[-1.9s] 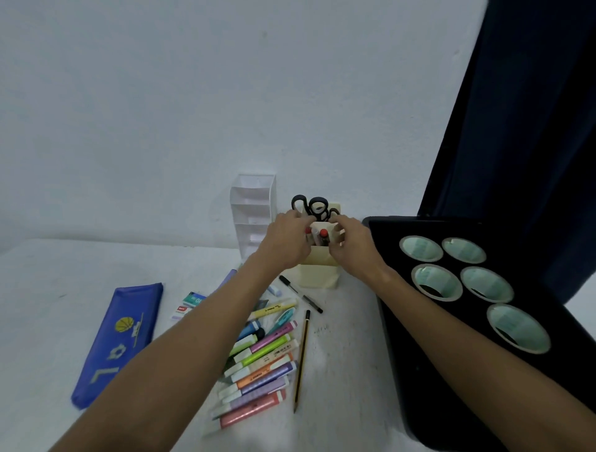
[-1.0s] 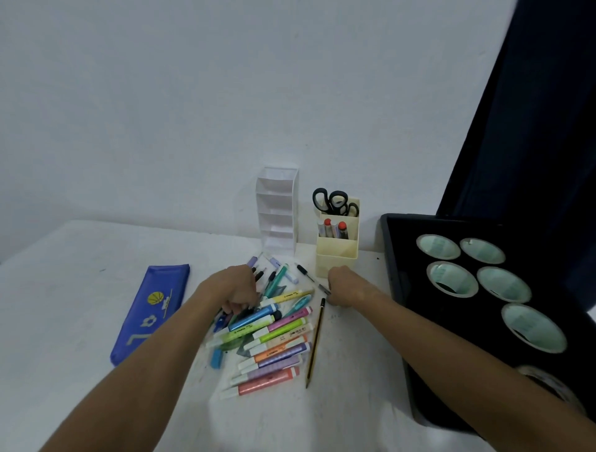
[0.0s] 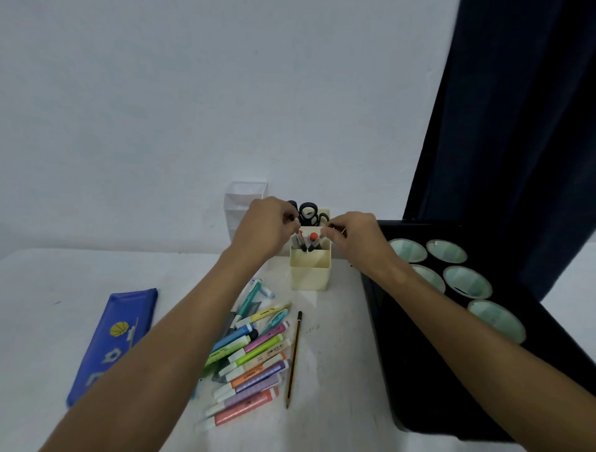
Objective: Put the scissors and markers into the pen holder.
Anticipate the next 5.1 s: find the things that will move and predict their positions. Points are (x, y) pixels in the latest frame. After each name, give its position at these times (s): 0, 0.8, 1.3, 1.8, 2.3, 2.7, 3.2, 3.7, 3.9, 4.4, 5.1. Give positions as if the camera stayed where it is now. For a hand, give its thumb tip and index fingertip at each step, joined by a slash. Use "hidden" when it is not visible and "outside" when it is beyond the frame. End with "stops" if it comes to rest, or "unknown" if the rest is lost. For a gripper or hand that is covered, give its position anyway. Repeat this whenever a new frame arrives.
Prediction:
black-capped pen: (300, 237) (291, 256) (290, 258) stops
black-capped pen: (319, 239) (302, 255) (298, 258) stops
black-capped pen: hidden hidden hidden (179, 334) (181, 276) (287, 221) (305, 248) (300, 257) stops
black-capped pen: hidden hidden hidden (191, 324) (211, 267) (305, 211) (317, 251) (309, 257) stops
black-capped pen: hidden hidden (207, 312) (207, 312) (207, 312) (207, 312) (207, 312) (207, 312) (207, 312) (207, 312) (185, 329)
black-capped pen: hidden hidden (220, 309) (220, 309) (220, 309) (220, 309) (220, 309) (220, 309) (220, 309) (220, 309) (203, 332)
left hand: (297, 218)/(296, 216) (291, 256)/(294, 251) (229, 257)/(235, 245) (171, 341)/(169, 345) (176, 265)/(174, 274) (289, 205)/(281, 205) (311, 247)/(305, 247) (306, 263)/(303, 253) (294, 261)/(300, 244) (208, 261)/(212, 247) (187, 343)/(186, 343)
right hand: (324, 226)/(330, 236) (297, 258)/(296, 257) (264, 258)/(261, 238) (207, 311)/(185, 312) (209, 253)/(205, 249) (309, 199)/(307, 190) (316, 246)/(313, 238) (311, 263)/(306, 248) (312, 262)/(306, 238) (239, 273)/(231, 271) (217, 319)/(206, 322)

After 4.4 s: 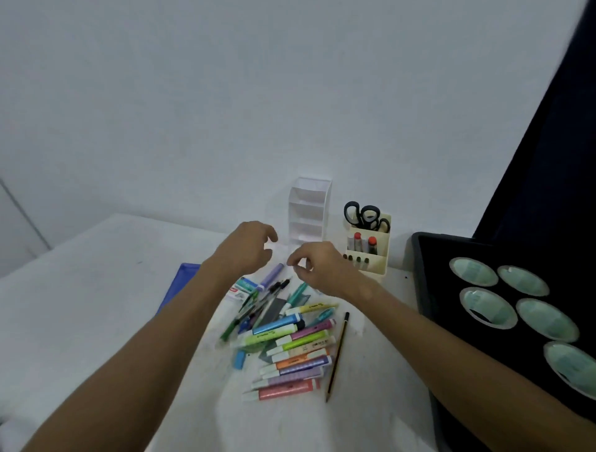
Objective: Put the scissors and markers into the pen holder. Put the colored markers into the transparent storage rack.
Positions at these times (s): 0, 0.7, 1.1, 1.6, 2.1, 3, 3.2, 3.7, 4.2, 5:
black-capped pen: (265, 295) (242, 307) (267, 263) (376, 226) (377, 258) hidden hidden (368, 264) stops
black-capped pen: (277, 294) (255, 312) (286, 256) (395, 226) (385, 261) hidden hidden (379, 267) stops
pastel purple highlighter: (272, 276) (272, 276) (272, 276) (272, 276) (272, 276) (272, 276) (272, 276) (274, 266) (276, 257) (293, 195)
pale lavender highlighter: (307, 279) (307, 279) (307, 279) (307, 279) (307, 279) (307, 279) (307, 279) (300, 272) (303, 256) (303, 198)
left hand: (269, 247)/(274, 236) (240, 319)/(239, 320) (266, 248)/(265, 255) (376, 208)/(375, 215) (377, 254)/(373, 256) (342, 245)/(349, 232) (299, 238)/(302, 229) (271, 280)/(267, 279) (272, 251)/(260, 261) (291, 187)/(282, 193)
right hand: (297, 264)/(289, 261) (269, 303)/(258, 304) (287, 246)/(284, 239) (400, 217)/(396, 213) (386, 259)/(382, 255) (363, 246)/(362, 229) (322, 245)/(317, 238) (314, 288)/(317, 282) (314, 257)/(313, 257) (323, 203)/(306, 200)

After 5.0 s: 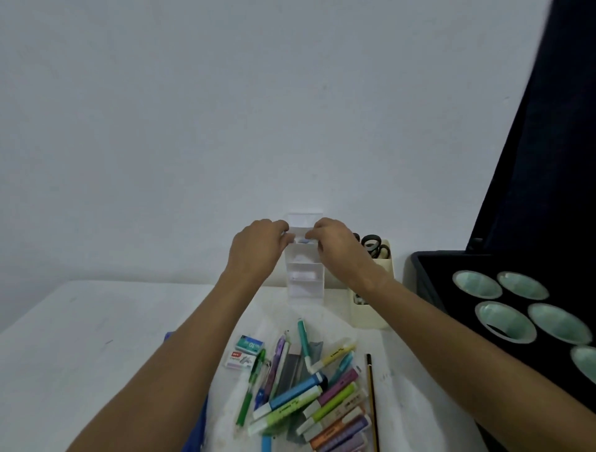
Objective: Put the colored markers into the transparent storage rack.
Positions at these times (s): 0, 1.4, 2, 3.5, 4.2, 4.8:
teal highlighter: (304, 343) (304, 343) (304, 343) (306, 353) (291, 217) (299, 228)
yellow highlighter: (333, 356) (333, 356) (333, 356) (329, 356) (342, 237) (326, 228)
left hand: (291, 229)/(281, 236) (286, 242)/(288, 241) (281, 244)/(285, 246) (314, 325)/(296, 324) (292, 217)/(288, 206) (300, 233)/(302, 225)
right hand: (327, 242)/(306, 240) (300, 235)/(296, 237) (301, 241)/(291, 237) (346, 350)/(329, 337) (346, 237)/(352, 226) (319, 230)/(325, 233)

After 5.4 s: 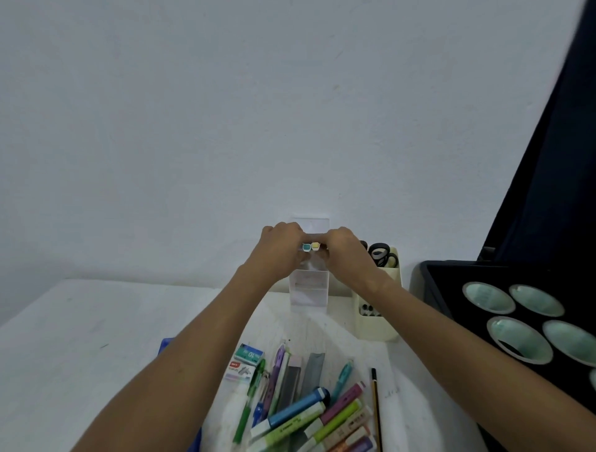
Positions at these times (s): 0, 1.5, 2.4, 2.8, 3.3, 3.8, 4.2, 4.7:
pale green highlighter: (288, 426) (288, 426) (295, 411) (281, 336) (289, 253) (295, 258) (294, 268) (297, 269)
blue highlighter: (293, 409) (293, 409) (307, 395) (311, 317) (319, 260) (311, 266) (309, 269) (304, 269)
left hand: (309, 246)/(309, 245) (278, 293)/(282, 272) (281, 423)/(285, 406) (279, 361)/(286, 319) (305, 250)/(288, 248) (297, 252)/(295, 245) (294, 267)/(295, 263) (295, 267)/(295, 261)
right hand: (316, 247)/(299, 244) (318, 296)/(311, 278) (320, 385)/(316, 378) (329, 307)/(321, 304) (331, 254)/(327, 255) (309, 266)/(301, 258) (308, 276)/(303, 268) (306, 270)/(301, 264)

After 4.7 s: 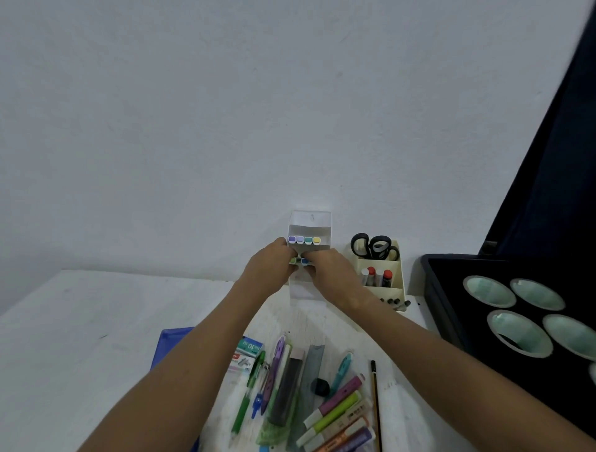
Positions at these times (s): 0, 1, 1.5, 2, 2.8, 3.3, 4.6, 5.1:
magenta highlighter: (337, 399) (337, 399) (326, 405) (335, 389) (298, 252) (305, 254) (311, 264) (311, 260)
lime green highlighter: (332, 415) (332, 415) (336, 412) (335, 417) (346, 271) (326, 262) (319, 263) (319, 260)
left hand: (295, 259)/(296, 253) (285, 287)/(291, 254) (335, 402)/(333, 396) (336, 402)/(332, 378) (306, 241)/(304, 224) (309, 257)/(311, 253) (306, 268)/(308, 261) (325, 370)/(322, 365)
right hand: (306, 263)/(301, 256) (312, 279)/(304, 252) (345, 410)/(338, 405) (353, 408)/(347, 398) (351, 275)/(347, 269) (318, 263)/(319, 257) (324, 267)/(319, 262) (354, 384)/(345, 371)

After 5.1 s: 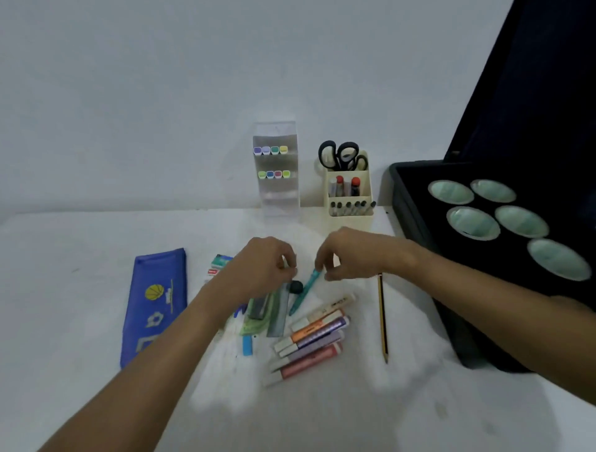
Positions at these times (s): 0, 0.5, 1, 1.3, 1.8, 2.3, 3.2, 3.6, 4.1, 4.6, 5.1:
beige highlighter: (324, 311) (341, 305) (349, 269) (317, 205) (275, 186) (271, 193) stops
orange highlighter: (308, 330) (318, 325) (293, 320) (278, 217) (257, 184) (263, 195) stops
dark violet highlighter: (318, 335) (318, 335) (318, 335) (318, 335) (318, 335) (318, 335) (318, 335) (318, 335) (318, 335) (331, 329) (338, 286)
lilac highlighter: (311, 348) (311, 348) (311, 348) (311, 348) (311, 348) (311, 348) (311, 348) (311, 348) (311, 348) (322, 347) (324, 313)
left hand: (296, 267)/(294, 264) (331, 314)/(350, 300) (323, 305)/(332, 285) (276, 205)/(283, 190) (257, 187)/(262, 174) (262, 193)/(266, 186) (264, 193)/(267, 189) (262, 196)/(263, 190) (267, 217)/(266, 198) (326, 343)/(330, 337) (311, 321)/(331, 300)
right hand: (323, 275)/(316, 267) (348, 297)/(340, 290) (351, 258)/(343, 257) (331, 183)/(330, 195) (277, 188)/(280, 197) (275, 201)/(269, 197) (271, 198)/(267, 191) (279, 199)/(274, 195) (289, 219)/(282, 213) (344, 326)/(333, 319) (345, 279)/(339, 276)

